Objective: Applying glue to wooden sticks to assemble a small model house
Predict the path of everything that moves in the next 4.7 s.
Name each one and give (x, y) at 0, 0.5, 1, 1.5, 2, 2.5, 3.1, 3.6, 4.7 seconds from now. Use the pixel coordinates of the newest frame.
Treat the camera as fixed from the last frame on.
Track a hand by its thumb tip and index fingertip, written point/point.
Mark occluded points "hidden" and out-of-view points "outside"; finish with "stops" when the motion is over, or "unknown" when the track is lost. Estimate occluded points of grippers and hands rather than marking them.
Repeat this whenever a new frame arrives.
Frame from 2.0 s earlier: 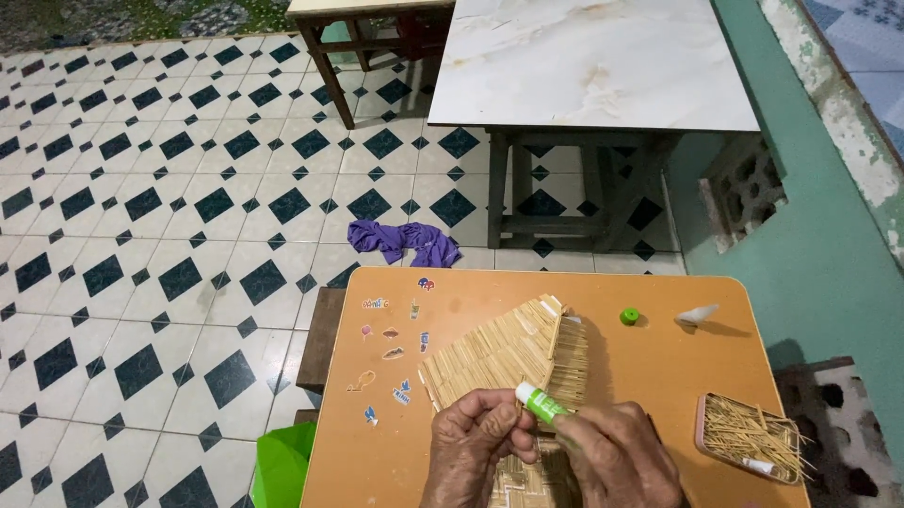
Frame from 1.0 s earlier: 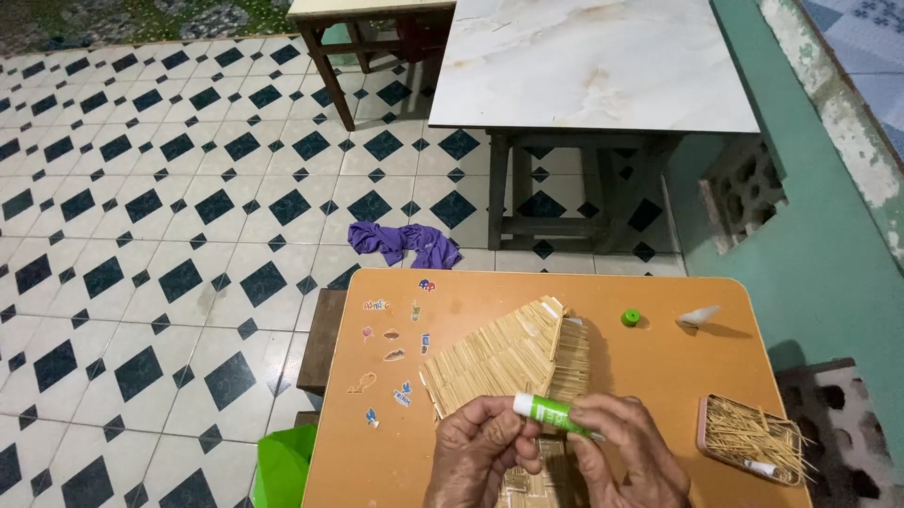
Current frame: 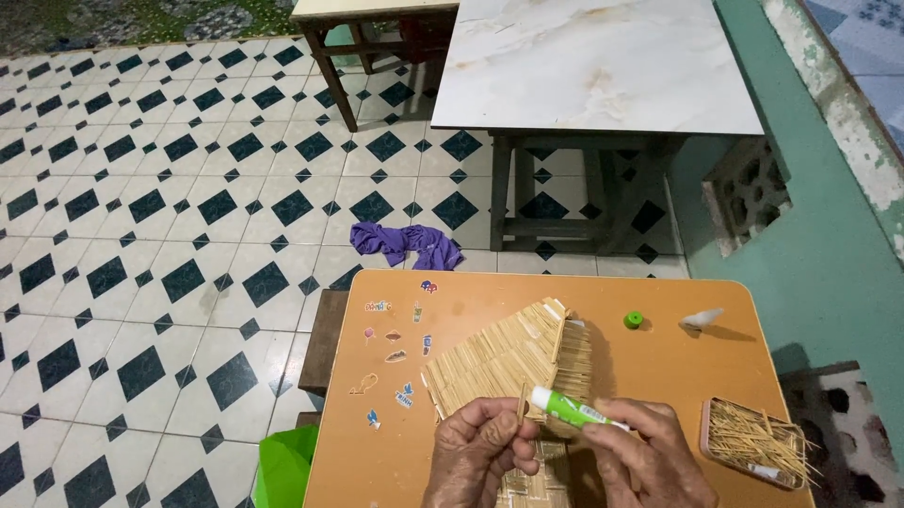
green and white glue stick: (573, 412) (564, 407) (552, 411) (544, 413) (555, 416) (570, 401) (573, 399) (553, 416) (546, 417)
right hand: (587, 448)/(589, 424) (579, 455)/(569, 419) (567, 453)/(555, 422) (559, 454)/(547, 425) (567, 457)/(574, 412) (596, 408)/(592, 387) (599, 400)/(592, 389) (559, 445)/(568, 417) (556, 454)/(542, 439)

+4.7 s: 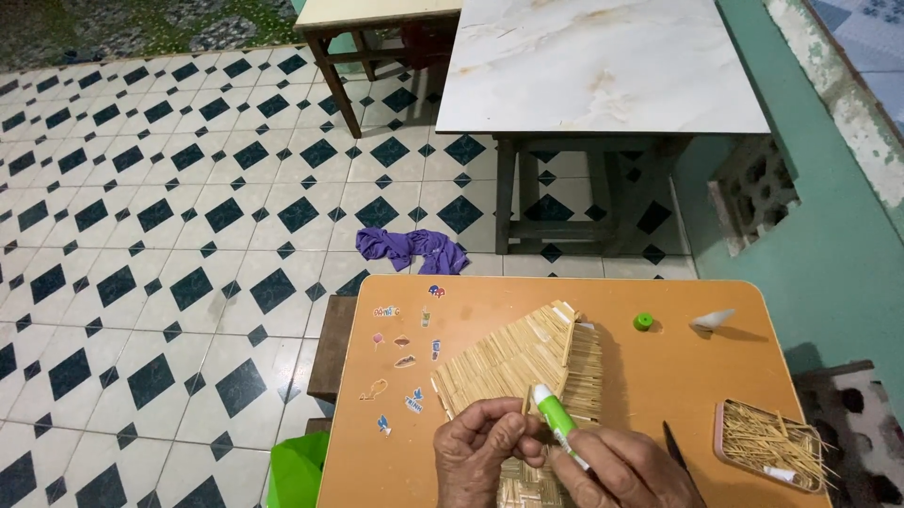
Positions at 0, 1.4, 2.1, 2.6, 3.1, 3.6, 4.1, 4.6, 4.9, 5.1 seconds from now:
green and white glue stick: (558, 421) (578, 412) (544, 405) (537, 412) (539, 417) (544, 405) (540, 417) (555, 422) (554, 415) (551, 413)
small strip of wooden sticks: (527, 404) (528, 408) (509, 402) (508, 408) (507, 404) (509, 404) (509, 405) (516, 398) (514, 418) (513, 409)
left hand: (522, 419)/(524, 410) (524, 421)/(527, 408) (508, 418)/(509, 405) (502, 413)/(510, 403) (503, 414)/(508, 403) (503, 417)/(508, 407) (504, 417)/(509, 407) stops
right hand: (569, 457)/(555, 442) (598, 420)/(597, 400) (548, 428)/(557, 400) (548, 444)/(550, 419) (548, 463)/(535, 430) (554, 480)/(540, 424) (549, 470)/(536, 438) (568, 450)/(574, 417) (567, 438)/(569, 414) (568, 439)/(564, 418)

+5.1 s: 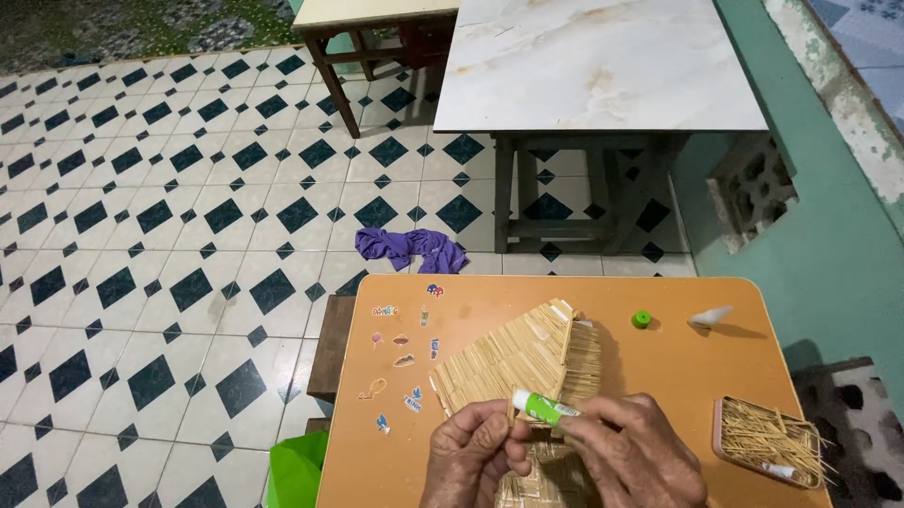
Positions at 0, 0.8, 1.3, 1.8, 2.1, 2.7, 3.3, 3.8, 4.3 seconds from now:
green and white glue stick: (548, 411) (543, 407) (548, 397) (661, 397) (619, 434) (567, 434) (571, 421) (582, 423) (583, 429)
small strip of wooden sticks: (511, 408) (512, 405) (512, 409) (519, 414) (522, 418) (520, 423) (524, 429) (534, 440) (536, 449)
left hand: (507, 421)/(515, 407) (510, 421)/(514, 413) (510, 426)/(511, 416) (512, 430)/(517, 420) (522, 435)/(522, 427) (521, 435)/(526, 416) (527, 442)/(528, 423) (536, 449)/(528, 430) (541, 460)/(531, 443)
right hand: (565, 437)/(561, 416) (558, 468)/(540, 420) (565, 445)/(550, 412) (649, 439)/(632, 399) (588, 449)/(582, 438) (534, 435)/(534, 432) (542, 435)/(549, 446) (557, 443)/(561, 447) (557, 447)/(572, 456)

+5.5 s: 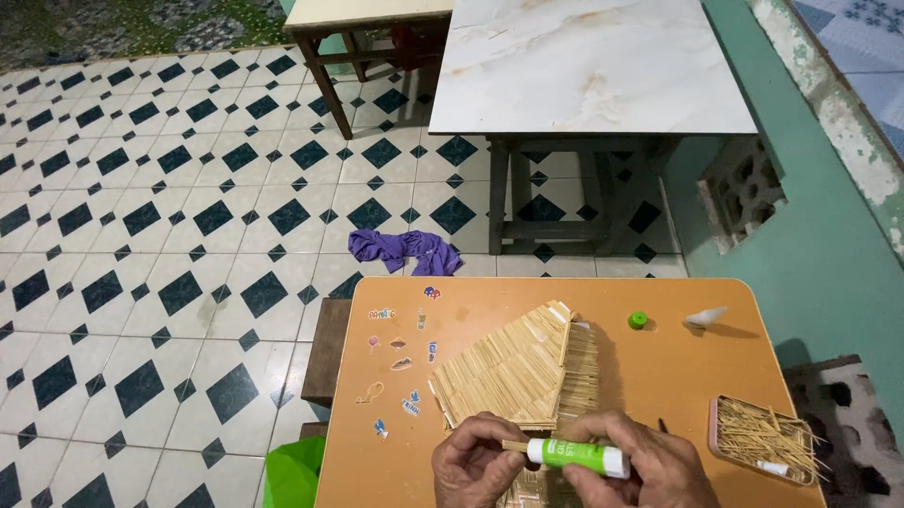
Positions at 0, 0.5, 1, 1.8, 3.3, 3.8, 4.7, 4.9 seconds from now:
green and white glue stick: (576, 456) (568, 453) (562, 450) (556, 446) stops
right hand: (571, 470)/(565, 443) (557, 464)/(560, 434) (550, 466)/(554, 429) (546, 453)/(550, 437) (541, 444)/(549, 424) stops

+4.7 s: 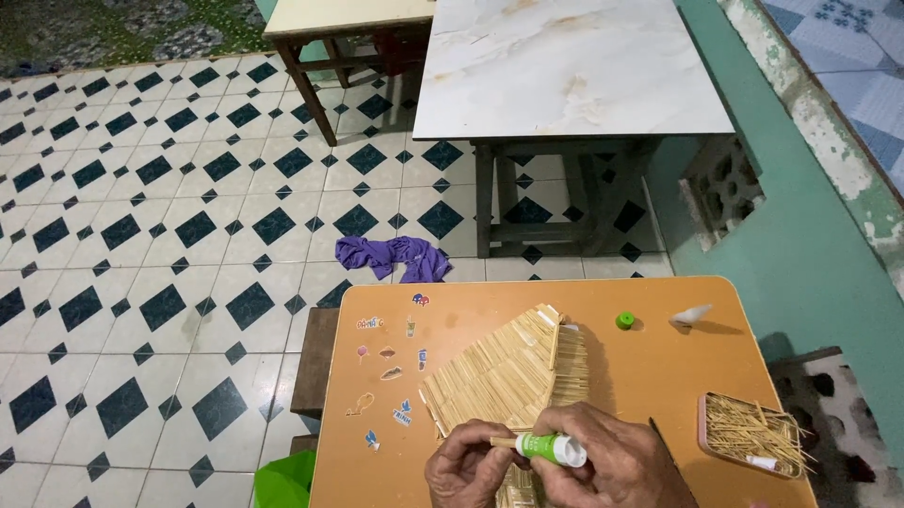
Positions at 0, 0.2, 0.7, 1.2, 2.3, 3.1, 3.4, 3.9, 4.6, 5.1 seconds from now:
green and white glue stick: (547, 447) (548, 448) (549, 449) (544, 451) (562, 478) (578, 466) (584, 465) (589, 456) (560, 443) (535, 450)
small strip of wooden sticks: (504, 442) (506, 441) (510, 445) (510, 450) (511, 447) (519, 456) (524, 458) (527, 464) (548, 501) (544, 479)
left hand: (509, 449)/(507, 436) (510, 446)/(507, 437) (514, 451)/(510, 442) (515, 456)/(515, 443) (513, 457)/(514, 444) (522, 464)/(523, 456) (522, 465)/(523, 456) (523, 466)/(520, 458) (543, 501)/(541, 490) (541, 477)/(539, 467)
right hand: (540, 453)/(540, 434) (536, 454)/(541, 433) (545, 458)/(542, 432) (536, 456)/(537, 432) (553, 500)/(547, 448) (587, 480)/(573, 454) (591, 474)/(578, 451) (590, 464)/(580, 447) (563, 465)/(572, 436) (565, 477)/(564, 453)

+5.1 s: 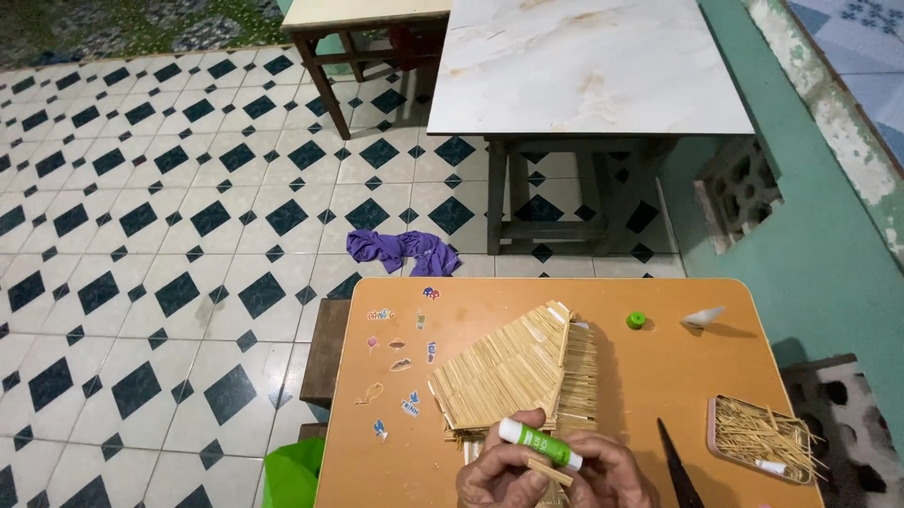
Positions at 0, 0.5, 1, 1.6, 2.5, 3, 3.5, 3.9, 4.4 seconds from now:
green and white glue stick: (541, 444) (548, 446) (547, 447) (557, 448) (587, 485) (576, 474) (575, 473) (571, 478) (598, 477)
left hand: (547, 471)/(545, 461) (564, 474)/(557, 471) (560, 472)/(557, 470) (556, 479)/(553, 466) (551, 477)/(549, 466) (543, 472)/(546, 466) (539, 470)/(534, 460) (538, 473)/(533, 463) (528, 466)/(525, 462)
right hand: (570, 472)/(570, 449) (579, 467)/(573, 454) (582, 459)/(564, 456) (580, 476)/(570, 444) (582, 490)/(578, 467) (570, 472)/(578, 457) (565, 473)/(572, 458) (562, 478)/(570, 462) (600, 476)/(584, 460)

